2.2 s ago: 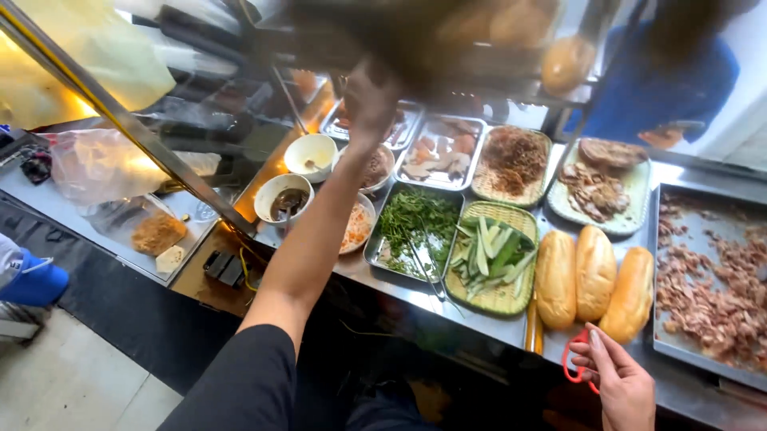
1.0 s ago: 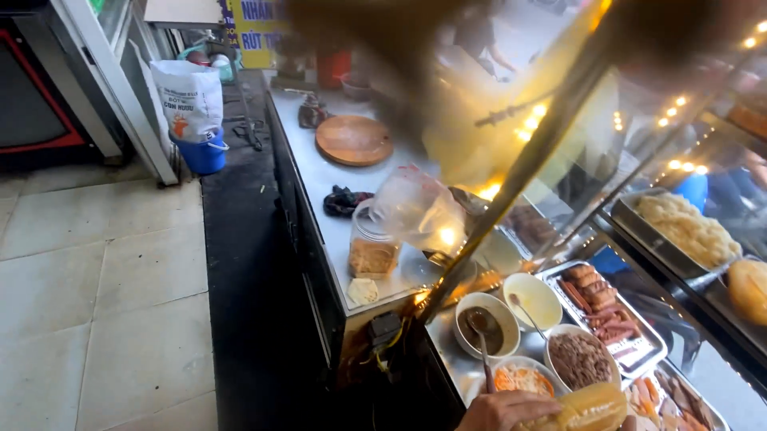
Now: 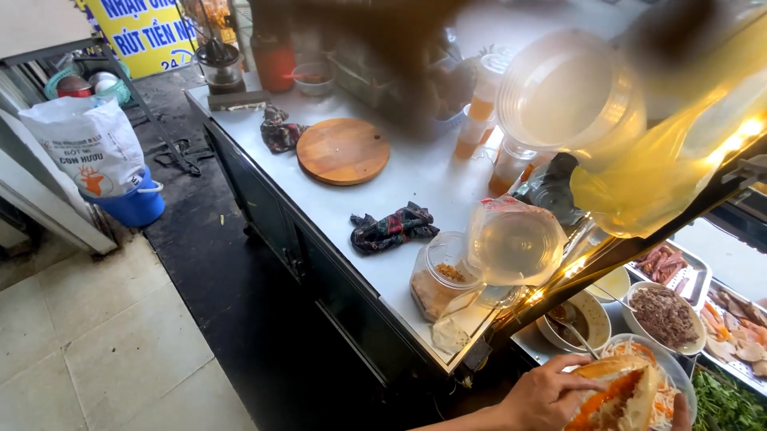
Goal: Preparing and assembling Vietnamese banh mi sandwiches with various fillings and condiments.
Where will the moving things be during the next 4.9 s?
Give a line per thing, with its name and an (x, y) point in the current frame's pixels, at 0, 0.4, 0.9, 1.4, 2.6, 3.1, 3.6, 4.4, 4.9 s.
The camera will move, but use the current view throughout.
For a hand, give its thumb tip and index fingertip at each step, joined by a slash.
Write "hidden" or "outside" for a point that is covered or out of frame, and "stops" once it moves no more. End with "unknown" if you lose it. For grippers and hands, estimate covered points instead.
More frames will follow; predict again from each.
split baguette with orange sauce: (614, 395) (615, 400) (602, 386) (592, 392) outside outside (724, 429) (734, 417) outside
left hand: (575, 397)/(595, 394) (584, 430)/(601, 380) (575, 427)/(585, 362) (568, 420)/(568, 357) outside/(653, 391) outside/(705, 422) outside/(703, 404) outside/(716, 389) outside/(751, 415)

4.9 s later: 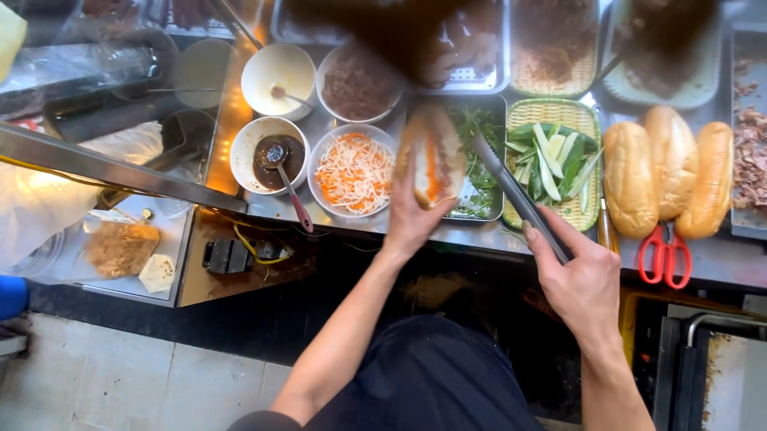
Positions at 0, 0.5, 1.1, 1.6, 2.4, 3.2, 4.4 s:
split baguette with orange sauce: (431, 156) (419, 153) (403, 172) (418, 172) (460, 178) (505, 176) (372, 98)
metal tongs: (518, 195) (519, 208) (484, 193) (512, 211) (567, 202) (617, 211) (478, 54)
bunch of green herbs: (475, 129) (422, 166) (405, 186) (420, 184) (461, 184) (509, 185) (369, 105)
cucumber strip: hidden hidden hidden hidden hidden (574, 149) (380, 103)
left hand: (459, 204)/(412, 144) (453, 199)/(392, 140) (429, 220)/(383, 162) (442, 216)/(397, 158) (478, 227)/(432, 162) (529, 219)/(478, 163) (400, 136)/(349, 82)
right hand: (526, 231)/(541, 206) (530, 230)/(551, 200) (494, 219)/(509, 197) (520, 237)/(532, 215) (565, 234)/(586, 212) (618, 243)/(627, 222) (497, 85)/(505, 68)

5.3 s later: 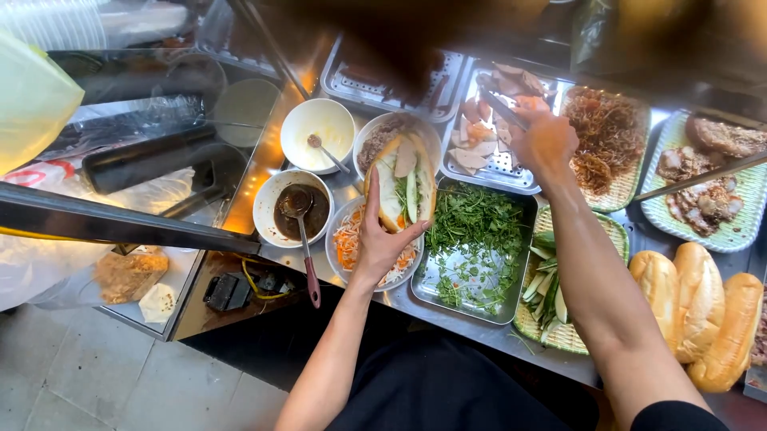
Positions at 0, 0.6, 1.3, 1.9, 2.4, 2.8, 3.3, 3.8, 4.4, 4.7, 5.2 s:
split baguette with orange sauce: (401, 182) (417, 171) (405, 157) (399, 156) (353, 171) (309, 150) (335, 162) (280, 247) (270, 284) (293, 263) (318, 260)
metal tongs: (506, 113) (520, 154) (524, 113) (540, 135) (427, 101) (427, 55) (397, 159) (401, 240) (388, 277) (393, 305) (362, 301)
bunch of green herbs: (401, 192) (417, 182) (410, 178) (402, 180) hidden hidden hidden hidden hidden hidden hidden
cucumber strip: (412, 195) (427, 186) hidden hidden hidden hidden hidden hidden hidden hidden hidden
slice of pork roll: (405, 158) (421, 147) (408, 130) (399, 129) (347, 144) (306, 121) hidden hidden hidden hidden hidden
clump of pickled carrot and daikon: hidden hidden hidden hidden hidden hidden hidden (367, 229) (355, 256) (318, 252) (297, 256)
left hand: (429, 225)/(373, 165) (443, 212)/(390, 156) (435, 193)/(374, 144) (429, 199)/(366, 146) (389, 208)/(316, 166) (344, 187)/(276, 140) (362, 210)/(300, 139) (322, 287)/(242, 243) (307, 323)/(236, 270) (332, 301)/(260, 247) (359, 303)/(284, 244)
right hand: (513, 130)/(515, 112) (527, 175)/(537, 157) (533, 147)/(548, 124) (561, 162)/(565, 141) (442, 123)/(447, 100) (436, 81)/(444, 64) (422, 196)/(423, 167) (415, 269)/(419, 244) (401, 304)/(405, 278) (403, 354)/(422, 318) (371, 350)/(386, 316)

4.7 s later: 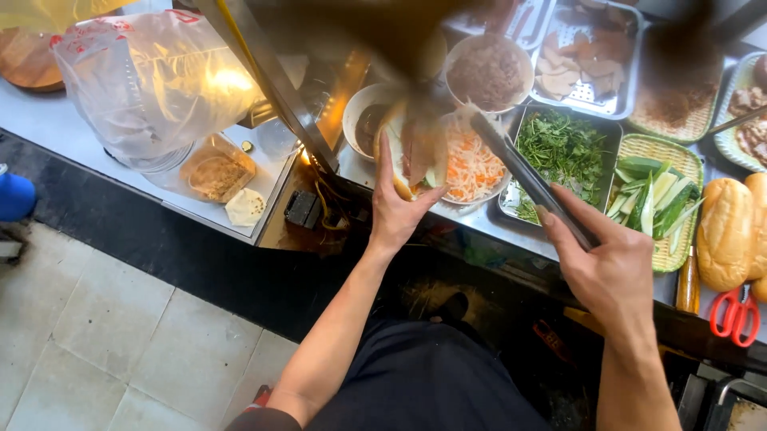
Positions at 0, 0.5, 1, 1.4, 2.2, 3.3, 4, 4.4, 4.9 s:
split baguette with orange sauce: (411, 148) (441, 142) (466, 149) (457, 157) (492, 157) (340, 204) (342, 175) (359, 142) (343, 148)
metal tongs: (527, 177) (494, 176) (514, 190) (558, 143) (531, 185) (564, 194) stops
sauce ladle with maroon handle: (394, 147) (394, 147) (394, 147) (394, 147) (394, 147) (394, 131) (422, 122) (436, 159) (400, 142)
clump of pickled carrot and daikon: (465, 114) (441, 120) (465, 149) (459, 160) (491, 160) (346, 203) (345, 173) (347, 160) (350, 143)
left hand: (444, 190)/(379, 130) (476, 188)/(409, 124) (495, 205)/(432, 134) (486, 211)/(421, 147) (524, 210)/(449, 150) (331, 241)/(309, 194) (330, 211)/(314, 163) (344, 167)/(329, 119) (325, 191)/(312, 137)
right hand: (543, 217)/(560, 187) (505, 217)/(525, 183) (528, 222)/(546, 185) (573, 178)/(589, 147) (557, 211)/(566, 177) (414, 140)/(415, 125) (479, 132)/(476, 122) (513, 182)/(507, 169) (478, 195)/(481, 178)

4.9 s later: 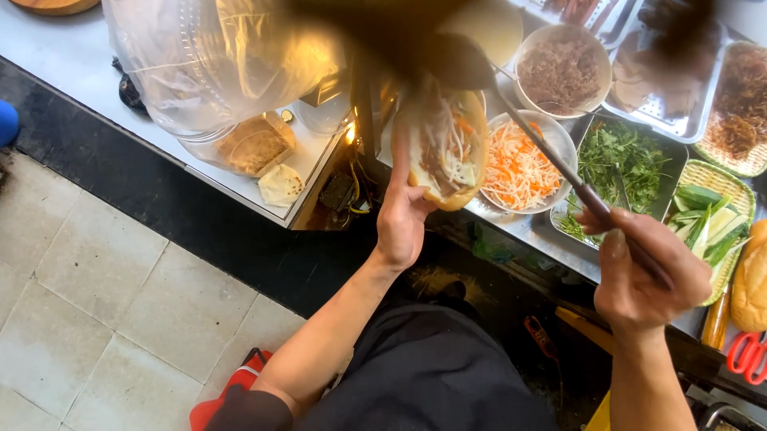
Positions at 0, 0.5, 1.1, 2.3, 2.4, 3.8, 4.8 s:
split baguette with orange sauce: (443, 144) (446, 147) (693, 284) outside outside hidden hidden
sauce ladle with maroon handle: (557, 162) (514, 156) (524, 179) stops
clump of pickled carrot and daikon: (449, 138) (448, 148) (698, 285) hidden hidden hidden hidden
left hand: (417, 189)/(406, 124) (422, 193)/(410, 126) (656, 271)/(652, 223) outside outside outside unknown
right hand: (616, 229)/(624, 211) (532, 188)/(539, 169) (719, 332)/(714, 294) outside outside outside (746, 316)/(728, 295)

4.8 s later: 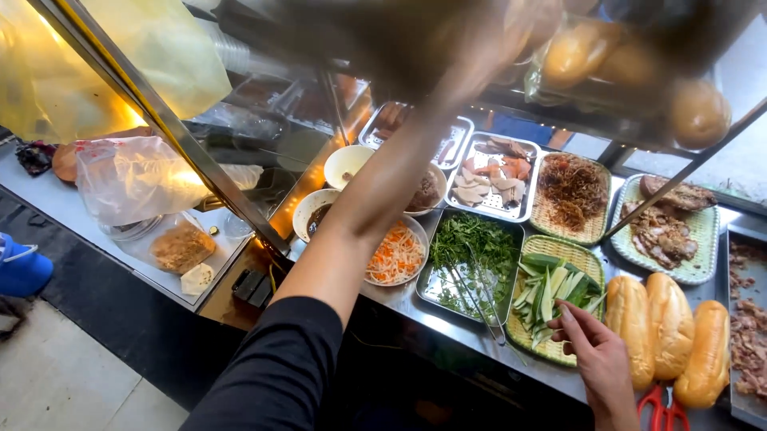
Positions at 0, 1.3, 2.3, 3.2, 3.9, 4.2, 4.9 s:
split baguette with orange sauce: hidden (419, 270) (423, 241) (466, 251) (459, 259) (481, 257) (527, 284)
metal tongs: (482, 299) (482, 299) (497, 277) (505, 282) (538, 294) (507, 313) (607, 345)
bunch of green herbs: hidden hidden hidden (472, 250) (462, 263) (485, 267) (530, 288)
right hand: (572, 324)/(564, 311) (449, 276)/(465, 235) (508, 302)/(516, 287) (512, 307)/(528, 288) (545, 319)/(560, 305) (516, 341)/(534, 319) (613, 381)/(626, 368)

